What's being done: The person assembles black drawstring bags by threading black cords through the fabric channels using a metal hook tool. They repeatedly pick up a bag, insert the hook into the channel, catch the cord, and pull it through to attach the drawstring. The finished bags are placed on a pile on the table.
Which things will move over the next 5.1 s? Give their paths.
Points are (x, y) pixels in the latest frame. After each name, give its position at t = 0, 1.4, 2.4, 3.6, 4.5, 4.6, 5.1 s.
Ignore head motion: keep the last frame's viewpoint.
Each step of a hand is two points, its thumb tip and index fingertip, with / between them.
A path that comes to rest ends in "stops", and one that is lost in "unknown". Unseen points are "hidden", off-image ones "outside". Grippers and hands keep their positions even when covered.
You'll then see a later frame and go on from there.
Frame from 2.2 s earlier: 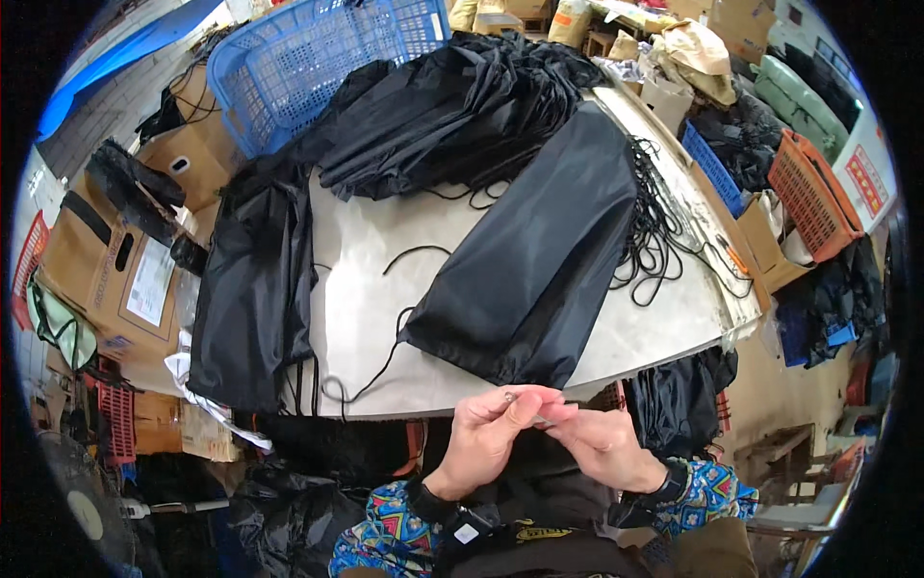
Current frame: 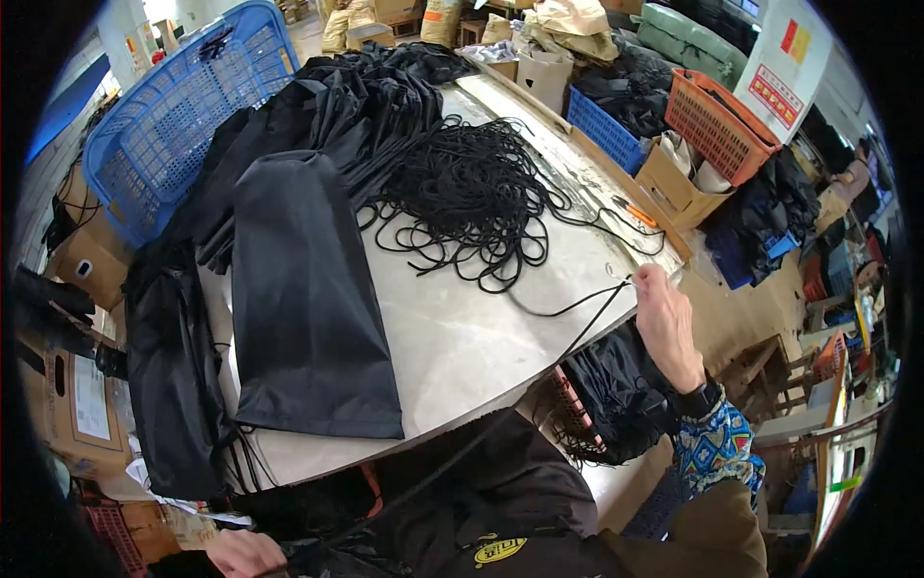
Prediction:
black drawstring bag: (308, 296) (308, 296) (308, 296) (327, 314) (314, 321) (315, 320) (296, 317)
metal wire hook tool: (632, 277) (472, 423) (471, 439) (436, 427) (446, 438) (446, 438) (462, 423)
black cord: (556, 361) (423, 437) (433, 440) (445, 432) (439, 436) (440, 436) (420, 424)
left hand: (253, 577)/outside (425, 445)/(442, 435) (427, 449)/(441, 431) (399, 428)/(412, 450) (389, 428)/(400, 432) (396, 429)/(402, 431) (326, 420)/(341, 433)
right hand: (634, 290)/(636, 279) (492, 445)/(467, 416) (512, 443)/(466, 421) (444, 450)/(450, 436) (468, 449)/(468, 443) (471, 449)/(469, 443) (492, 438)/(475, 414)

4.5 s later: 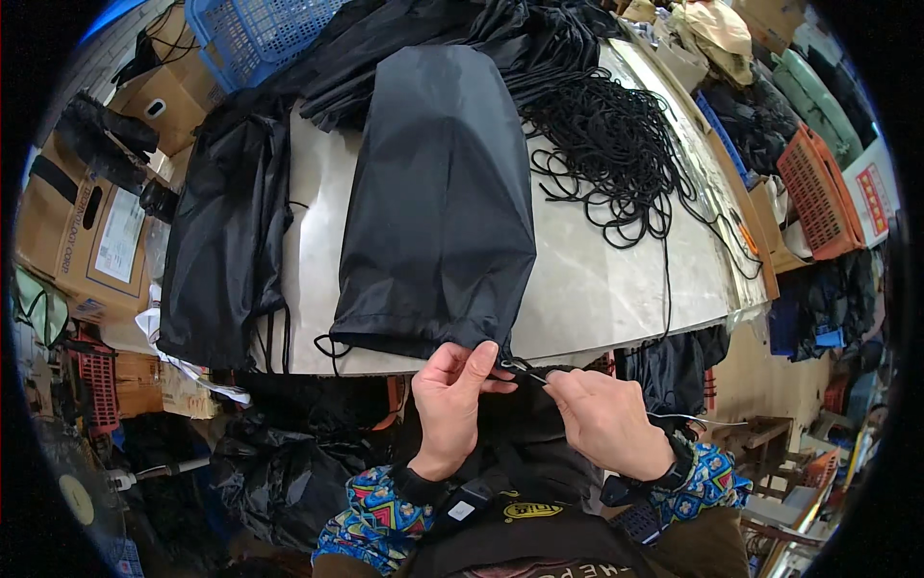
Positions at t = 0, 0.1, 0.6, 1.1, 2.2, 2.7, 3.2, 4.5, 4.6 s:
black drawstring bag: (437, 202) (439, 202) (419, 189) (432, 183) (556, 184) (538, 238) (512, 235) (531, 193) (531, 194)
metal wire hook tool: (537, 376) (537, 376) (561, 365) (584, 378) (791, 336) (564, 372) (567, 305) (559, 347) (550, 351)
black cord: (331, 350) (331, 350) (331, 350) (331, 350) (466, 328) (364, 452) hidden hidden hidden
black cord: (531, 371) (531, 371) (515, 352) (537, 356) (695, 327) (561, 373) (570, 311) (561, 351) (551, 354)
left hand: (486, 345)/(491, 353) (492, 348)/(495, 352) (415, 314)/(424, 334) (416, 296)/(438, 319) (427, 298)/(433, 281) (397, 447)/(402, 452) (513, 384)/(518, 377) (520, 341)/(528, 346) (519, 340)/(527, 343)
right hand: (556, 395)/(559, 388) (557, 395)/(559, 389) (582, 391)/(581, 360) (614, 399)/(612, 384) (834, 329)/(828, 326) (576, 385)/(565, 389) (572, 313)/(552, 325) (567, 371)/(568, 356) (559, 373)/(560, 361)

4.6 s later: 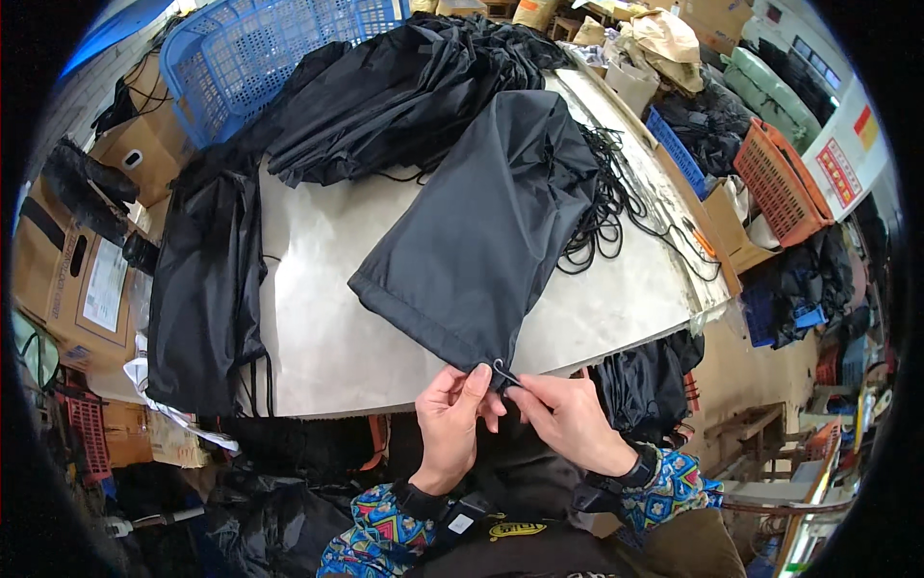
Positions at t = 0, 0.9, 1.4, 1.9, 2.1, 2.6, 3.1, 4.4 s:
black drawstring bag: (479, 234) (475, 239) (483, 219) (482, 214) (464, 200) (451, 217) (473, 223) (530, 267)
metal wire hook tool: (510, 376) (528, 397) (599, 416) (502, 381) (539, 380) (536, 386) (529, 398) (823, 296)
black cord: (511, 379) (520, 390) (494, 387) (491, 379) (499, 367) (528, 382) (520, 393) (678, 332)
left hand: (480, 369)/(488, 370) (493, 371)/(497, 375) (475, 366)/(476, 384) (465, 357)/(466, 372) (431, 336)/(432, 355) (505, 367)/(509, 386) (462, 339)/(468, 373) (427, 325)/(412, 291)
right hand: (521, 395)/(521, 384) (547, 411)/(540, 390) (514, 399)/(509, 365) (511, 397)/(507, 362) (574, 402)/(558, 375) (555, 405)/(547, 385) (545, 410)/(545, 403) (830, 298)/(811, 263)

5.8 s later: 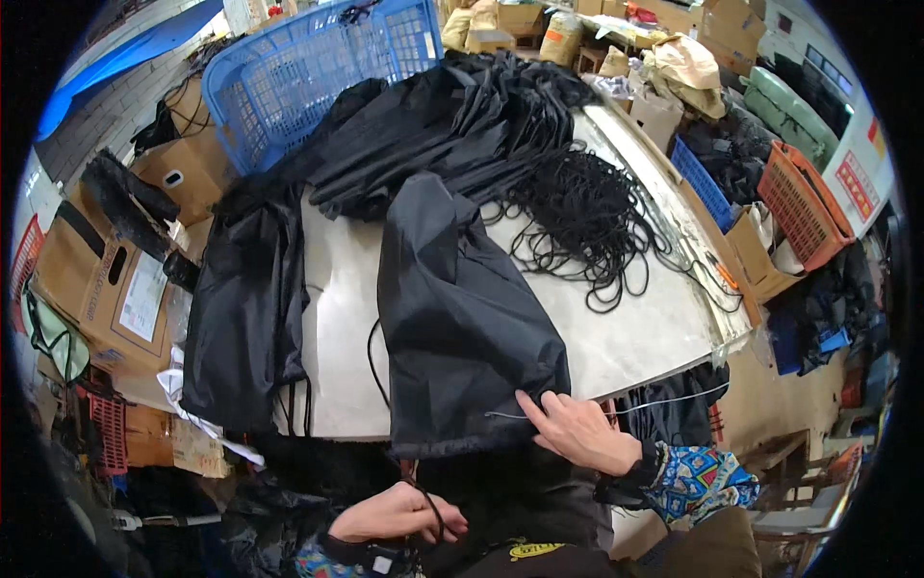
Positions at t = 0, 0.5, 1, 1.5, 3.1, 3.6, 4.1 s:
black drawstring bag: (462, 325) (478, 354) (500, 370) (489, 362) (509, 360) (508, 364) (492, 354)
metal wire hook tool: (520, 418) (517, 464) (533, 337) (560, 289) (650, 279) (629, 283) (544, 384)
black cord: (375, 361) (408, 343) (393, 346) (378, 384) (378, 393) (407, 394) (348, 392)
left hand: (455, 508)/(461, 524) (463, 321)/(464, 290) (437, 311)/(441, 297) (422, 311)/(436, 302) (425, 300)/(427, 288) (520, 370)/(529, 343) (422, 326)/(395, 301)
right hand: (542, 428)/(525, 390) (545, 472)/(532, 437) (537, 351)/(549, 320) (557, 308)/(555, 300) (631, 287)/(632, 294) (612, 289)/(613, 297) (560, 380)/(551, 346)

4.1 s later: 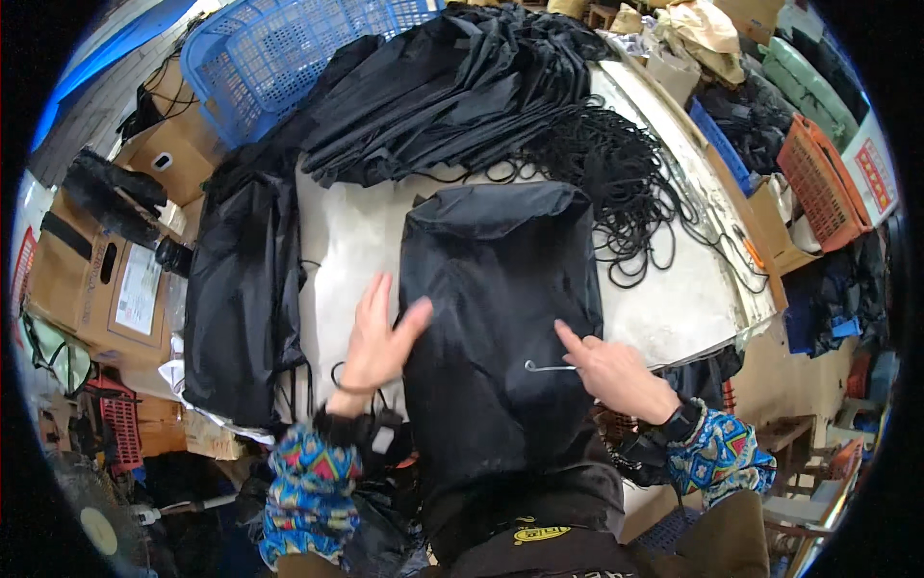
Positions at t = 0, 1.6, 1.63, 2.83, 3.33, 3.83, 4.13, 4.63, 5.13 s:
black drawstring bag: (498, 332) (239, 302) (243, 298) stops
metal wire hook tool: (556, 367) (521, 331) (525, 334) (639, 355) (568, 364) (552, 401) (540, 399) (531, 410) (529, 416)
black cord: (344, 380) (299, 391) (299, 391) hidden hidden hidden hidden hidden hidden
black cord: hidden (476, 330) (481, 333) (537, 398) (613, 362) (581, 378) stops
left hand: (419, 306)/(388, 280) (248, 462)/(247, 442) (274, 458)/(271, 437) outside (494, 399)/(505, 388) (500, 412)/(512, 402) (501, 416)/(511, 408) (500, 414)/(508, 406) (501, 407)/(518, 394)
right hand: (573, 363)/(563, 324) (538, 337)/(544, 330) (541, 344)/(547, 336) (588, 384)/(567, 383) (580, 402)/(554, 386) (574, 427)/(559, 401) (573, 419)/(560, 397) (564, 430)/(551, 406) (563, 433)/(547, 412)

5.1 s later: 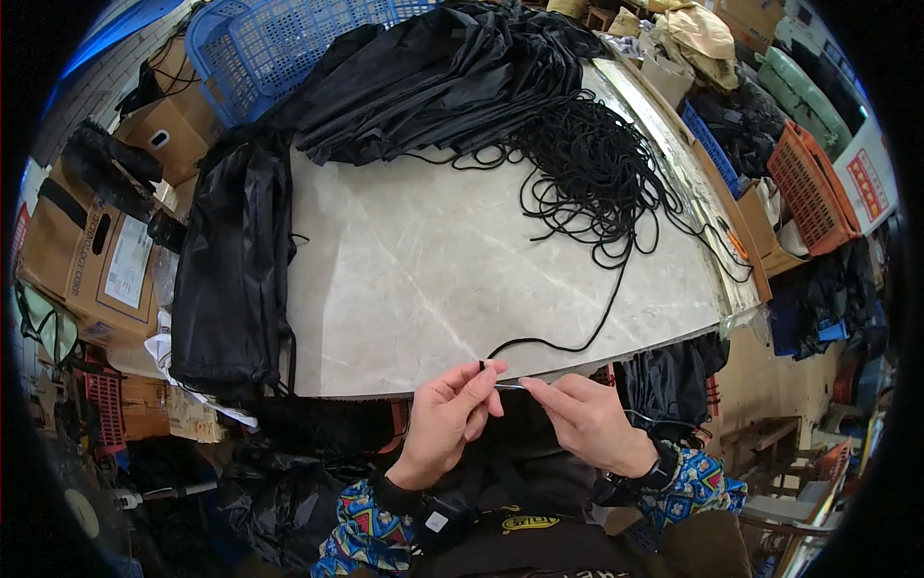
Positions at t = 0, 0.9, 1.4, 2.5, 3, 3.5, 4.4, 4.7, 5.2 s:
black drawstring bag: (400, 79) (391, 52) (420, 47) (477, 215) (480, 271) (492, 265) (488, 260) (483, 259) (469, 252)
metal wire hook tool: (513, 386) (547, 410) (552, 326) (532, 381) (537, 388) (544, 368) (529, 389) (522, 388) (499, 390)
black cord: (563, 348) (591, 308) (601, 291) (595, 325) (603, 336) (604, 333) (604, 335) (604, 335) (506, 394)
left hand: (486, 374)/(502, 363) (392, 126)/(382, 94) (362, 72)/(362, 67) (469, 376)/(480, 370) (456, 417)/(452, 414) (480, 371)/(477, 383) (483, 367)/(491, 375) (487, 371)/(491, 379) (436, 351)/(446, 362)
right hand: (547, 405)/(531, 381) (573, 407)/(570, 406) (566, 336)/(561, 337) (553, 393)/(550, 387) (555, 406)/(549, 401) (538, 401)/(546, 384) (556, 415)/(546, 393) (548, 417)/(537, 394) (542, 420)/(535, 406)

